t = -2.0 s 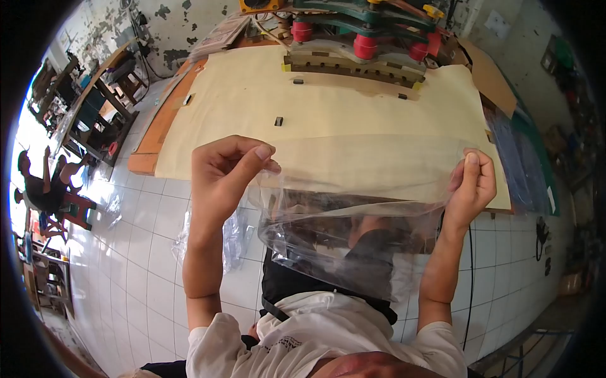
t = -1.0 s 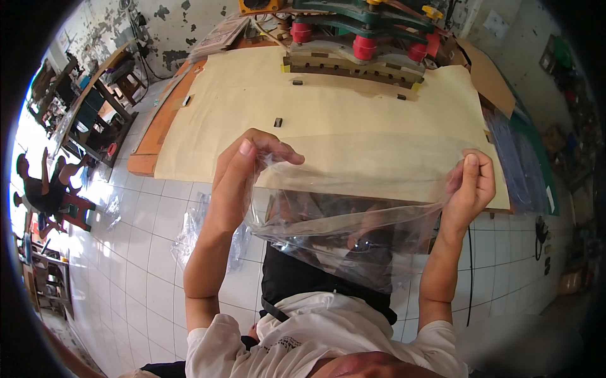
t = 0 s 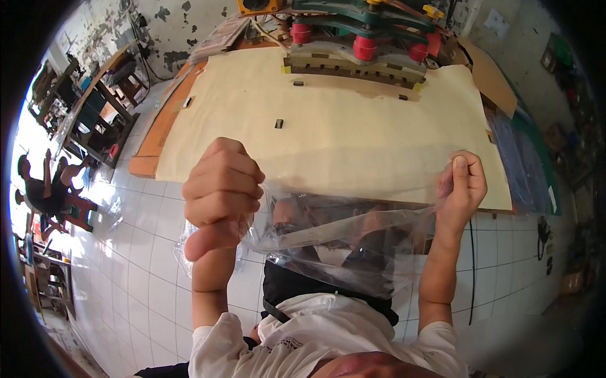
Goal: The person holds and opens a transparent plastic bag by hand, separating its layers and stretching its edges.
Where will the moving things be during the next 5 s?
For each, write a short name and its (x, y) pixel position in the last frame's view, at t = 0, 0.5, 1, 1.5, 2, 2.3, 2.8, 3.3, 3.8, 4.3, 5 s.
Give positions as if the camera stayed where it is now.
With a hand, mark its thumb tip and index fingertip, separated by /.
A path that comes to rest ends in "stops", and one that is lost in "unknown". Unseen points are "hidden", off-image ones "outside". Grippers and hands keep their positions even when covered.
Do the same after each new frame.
transparent plastic bag: (352, 217) (360, 215) (358, 216) (353, 211) (353, 212) (350, 208) (346, 206) (346, 208) (345, 206) (357, 215) (360, 216)
left hand: (197, 250)/(254, 201) (272, 164)/(271, 152) (277, 164)/(276, 165) (288, 162)/(284, 159) (295, 171)/(287, 175) (299, 169)/(291, 172) (315, 165)/(312, 166) (316, 166)/(307, 171) (314, 164)/(308, 170) (300, 176)/(296, 173) (293, 162)/(292, 165)
right hand: (464, 155)/(452, 157) (488, 162)/(476, 160) (478, 155)/(465, 158) (469, 149)/(457, 151) (462, 148)/(450, 150) (453, 142)/(442, 146) (437, 142)/(427, 148) (436, 143)/(426, 150) (434, 142)/(425, 149) (459, 153)/(449, 157) (468, 152)/(458, 156)

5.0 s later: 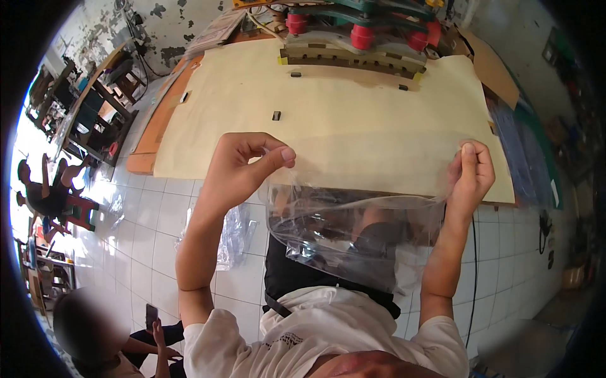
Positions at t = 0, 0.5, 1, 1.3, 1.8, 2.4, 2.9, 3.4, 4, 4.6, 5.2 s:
left hand: (289, 155)/(289, 157) (285, 135)/(295, 144) (292, 138)/(298, 151) (291, 144)/(296, 153) (285, 146)/(287, 152) (285, 128)/(291, 132) (298, 148)/(298, 147) (299, 145)/(300, 149) (292, 135)/(295, 145) (290, 131)/(291, 141) (290, 123)/(295, 135)
right hand: (472, 143)/(461, 148) (461, 138)/(454, 140) (459, 140)/(452, 141) (461, 140)/(454, 141) (458, 137)/(450, 142) (455, 130)/(448, 132) (457, 130)/(450, 132) (457, 131)/(449, 133) (460, 133)/(451, 134) (458, 133)/(450, 135) (445, 131)/(438, 136)

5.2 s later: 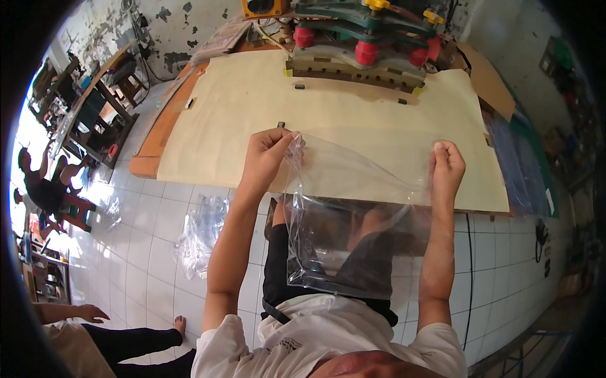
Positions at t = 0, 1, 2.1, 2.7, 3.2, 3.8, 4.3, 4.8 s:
transparent plastic bag: (360, 210) (356, 209) (370, 184) (364, 189) (351, 194) (354, 198) (356, 199) (358, 205)
left hand: (296, 134)/(300, 146) (297, 135)/(301, 146) (290, 124)/(292, 137) (289, 127)/(293, 138) (298, 142)/(300, 148) stops

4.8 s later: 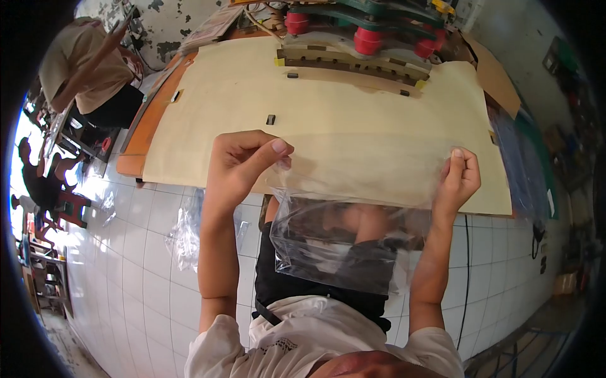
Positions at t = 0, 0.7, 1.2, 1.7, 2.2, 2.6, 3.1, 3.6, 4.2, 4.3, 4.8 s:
transparent plastic bag: (355, 214) (365, 207) (357, 212) (355, 214) (356, 211) (357, 212) (396, 247) (338, 268) (298, 279) (299, 281) (303, 274)
left hand: (283, 144)/(286, 154) (284, 150)/(293, 155) (261, 153)/(274, 160) unknown
right hand: (459, 150)/(452, 154) (459, 151)/(453, 155) (461, 152)/(453, 155) (462, 151)/(453, 154) (461, 151)/(453, 154) (463, 152)/(454, 155) (515, 207)/(506, 205) (396, 247)/(397, 247) (299, 248)/(300, 240) (293, 250)/(290, 238) (305, 252)/(280, 240)

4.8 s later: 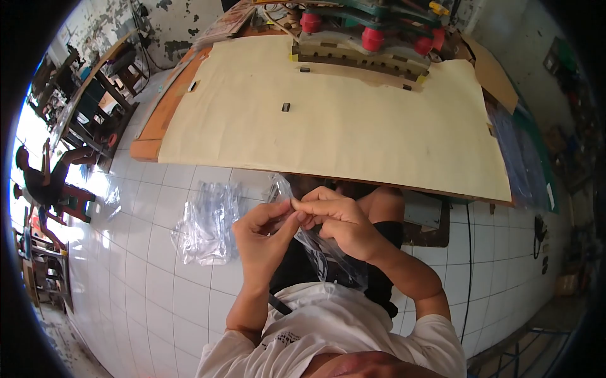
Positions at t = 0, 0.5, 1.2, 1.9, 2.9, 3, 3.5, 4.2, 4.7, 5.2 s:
transparent plastic bag: (317, 241) (343, 233) (370, 232) (393, 207) (367, 211) (364, 208) (367, 214) (375, 200) stops
left hand: (297, 214)/(290, 204) (346, 252)/(344, 246) (387, 262)/(389, 258) (418, 231)/(419, 223) (291, 139)/(291, 132) (282, 133)/(284, 126) (264, 122)/(268, 116) (279, 128)/(279, 123) (290, 117)/(303, 129) (299, 120)/(308, 141)
right hand: (319, 219)/(297, 207) (366, 221)/(344, 218) (399, 238)/(397, 235) (439, 230)/(437, 229) (455, 215)/(446, 193) (450, 207)/(443, 189) (454, 182)/(449, 175) (464, 167)/(459, 163) (470, 167)/(465, 165) (471, 163)/(463, 164)

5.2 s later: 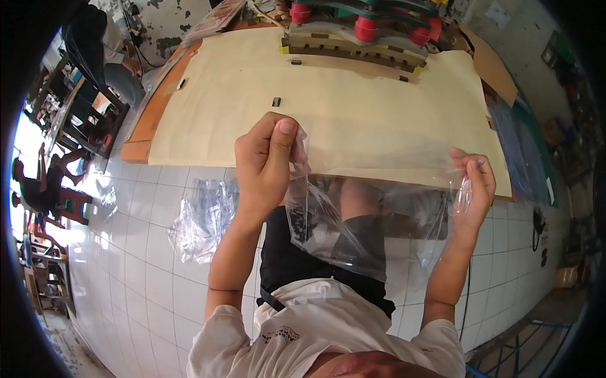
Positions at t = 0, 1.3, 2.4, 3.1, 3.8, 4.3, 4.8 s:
transparent plastic bag: (374, 200) (357, 231) (358, 210) (366, 203) (374, 214) (375, 228) (372, 234)
left hand: (286, 118)/(297, 140) (315, 153)/(321, 180) (251, 138)/(264, 160) (201, 133)/(221, 154) (207, 123)/(222, 139) (211, 128)/(234, 149) (198, 140)/(225, 156)
right hand: (472, 160)/(464, 160) (349, 186)/(372, 177) (486, 209)/(478, 160) (455, 179)/(440, 163) (458, 170)/(447, 168) (470, 162)/(456, 162) (473, 169)/(459, 168)

